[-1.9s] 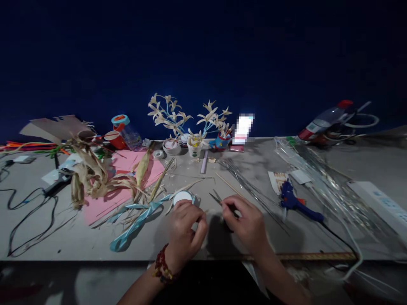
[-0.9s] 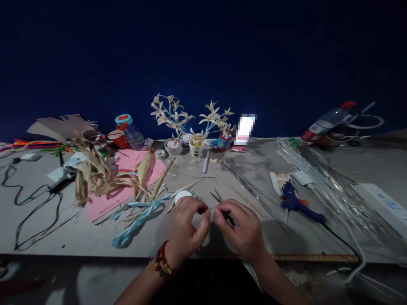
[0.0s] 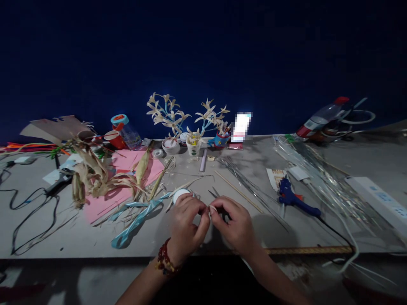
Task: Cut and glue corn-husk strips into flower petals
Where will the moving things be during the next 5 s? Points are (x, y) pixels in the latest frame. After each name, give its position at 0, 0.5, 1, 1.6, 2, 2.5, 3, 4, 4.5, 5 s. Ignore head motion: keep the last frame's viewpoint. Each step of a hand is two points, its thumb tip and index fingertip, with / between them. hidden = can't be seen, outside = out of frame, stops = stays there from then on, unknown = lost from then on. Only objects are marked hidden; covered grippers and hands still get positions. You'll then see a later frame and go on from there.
short corn-husk piece: (209, 209) (205, 207) (197, 205) (209, 208) (210, 211) (212, 220) (213, 217) (210, 224) (209, 215) (208, 217)
left hand: (204, 209)/(208, 216) (201, 208)/(204, 216) (197, 206)/(201, 212) (204, 210)/(208, 218) (204, 209)/(210, 211) (206, 217)/(208, 222) (208, 218)/(208, 222) (209, 226)/(205, 227) (207, 221)/(204, 221) (209, 223)/(204, 225)
right hand: (212, 208)/(210, 213) (215, 209)/(213, 207) (221, 205)/(218, 210) (222, 205)/(219, 209) (215, 213)/(214, 212) (216, 218)/(217, 222) (218, 214)/(217, 215) (212, 219)/(213, 220) (214, 211)/(214, 216) (207, 215)/(210, 218)

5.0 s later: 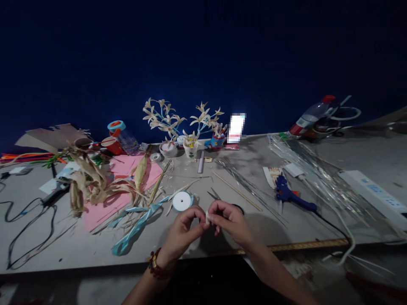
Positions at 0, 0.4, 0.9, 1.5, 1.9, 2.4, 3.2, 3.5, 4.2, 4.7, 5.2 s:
black-handled scissors: (219, 201) (223, 205) (226, 208) (213, 218) (211, 221) (211, 222) (214, 223) (212, 226) stops
short corn-husk piece: (207, 218) (196, 209) (194, 203) (194, 202) (193, 204) (195, 207) (196, 205) (196, 207) stops
left hand: (208, 223)/(204, 226) (197, 213)/(193, 213) (194, 207)/(192, 208) (195, 206)/(192, 208) (193, 206)/(191, 207) (194, 209)/(192, 208) (196, 210)/(194, 211) (195, 211)/(195, 214) (196, 212)/(195, 213) (196, 212)/(196, 214) (197, 216)/(198, 218)
right hand: (206, 215)/(210, 218) (227, 210)/(226, 211) (238, 218)/(239, 218) (220, 235)/(221, 225) (217, 235)/(219, 226) (217, 235)/(220, 228) (216, 238)/(224, 236) (214, 243)/(223, 235) (214, 241)/(224, 236) (215, 243)/(225, 238) (215, 244)/(226, 238)

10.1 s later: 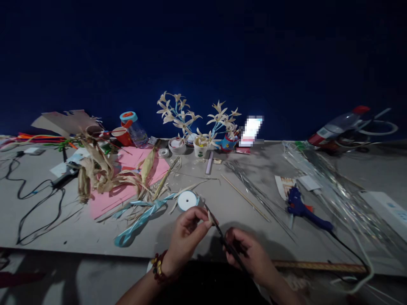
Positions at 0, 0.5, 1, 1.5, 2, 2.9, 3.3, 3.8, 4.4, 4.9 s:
black-handled scissors: (221, 234) (220, 235) (220, 234) (220, 233) (220, 234) (226, 227) (231, 218) stops
short corn-husk piece: (210, 218) (208, 217) (208, 213) (208, 212) (207, 212) (208, 212) (207, 214) (193, 175) (204, 160) hidden
left hand: (210, 221)/(207, 225) (207, 217)/(205, 220) (206, 213)/(206, 219) (207, 212)/(206, 218) (206, 212)/(205, 219) (206, 213)/(205, 219) (205, 210)/(202, 216) (196, 176)/(195, 179) (206, 164)/(206, 159) (171, 174)/(166, 184)
right hand: (221, 250)/(230, 250) (221, 251)/(233, 252) (222, 249)/(229, 251) (217, 249)/(230, 251) (218, 252)/(230, 251) (224, 240)/(236, 245) (242, 231)/(244, 226) (236, 219)/(239, 225) (246, 219)/(247, 225) (248, 220)/(245, 221)

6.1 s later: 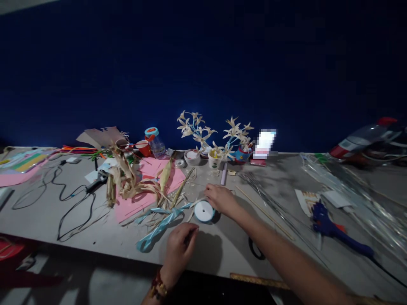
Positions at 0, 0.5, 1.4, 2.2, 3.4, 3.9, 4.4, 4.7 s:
black-handled scissors: (251, 239) (251, 239) (251, 239) (251, 239) (251, 239) (251, 239) (250, 228) (253, 235)
long narrow corn-husk strip: (205, 197) (204, 209) (212, 222) (223, 231) (227, 228) (227, 227) (216, 219) (212, 208)
left hand: (195, 232)/(199, 231) (194, 215)/(197, 222) (210, 234)/(208, 239) (221, 235)/(218, 238) (223, 232)/(220, 242) (224, 235)/(224, 242) (221, 230)/(217, 233) (216, 223)/(214, 228)
right hand: (209, 197)/(206, 197) (213, 206)/(206, 204) (212, 219)/(216, 224) (225, 233)/(225, 235) (225, 228)/(227, 235) (227, 228)/(229, 234) (251, 237)/(253, 237) (264, 246)/(268, 248)

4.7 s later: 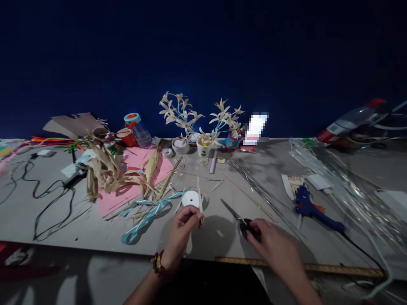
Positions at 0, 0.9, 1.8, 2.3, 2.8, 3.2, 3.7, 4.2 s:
black-handled scissors: (240, 219) (215, 234) (212, 231) (207, 220) (223, 199) (227, 198) (219, 217) (216, 225)
long narrow corn-husk strip: (200, 197) (200, 201) (199, 201) (192, 197) (205, 214) (202, 211) (201, 204) (200, 207)
left hand: (202, 212)/(200, 218) (202, 214)/(201, 221) (199, 210)/(199, 218) (193, 204)/(192, 210) (206, 216)/(202, 220) (208, 214)/(206, 215) (203, 207)/(203, 212) (204, 208)/(203, 215)
right hand: (249, 229)/(252, 231) (211, 241)/(220, 246) (208, 237)/(218, 242) (202, 227)/(216, 232) (211, 221)/(219, 212) (212, 218)/(221, 211) (218, 232)/(221, 228) (213, 244)/(222, 240)

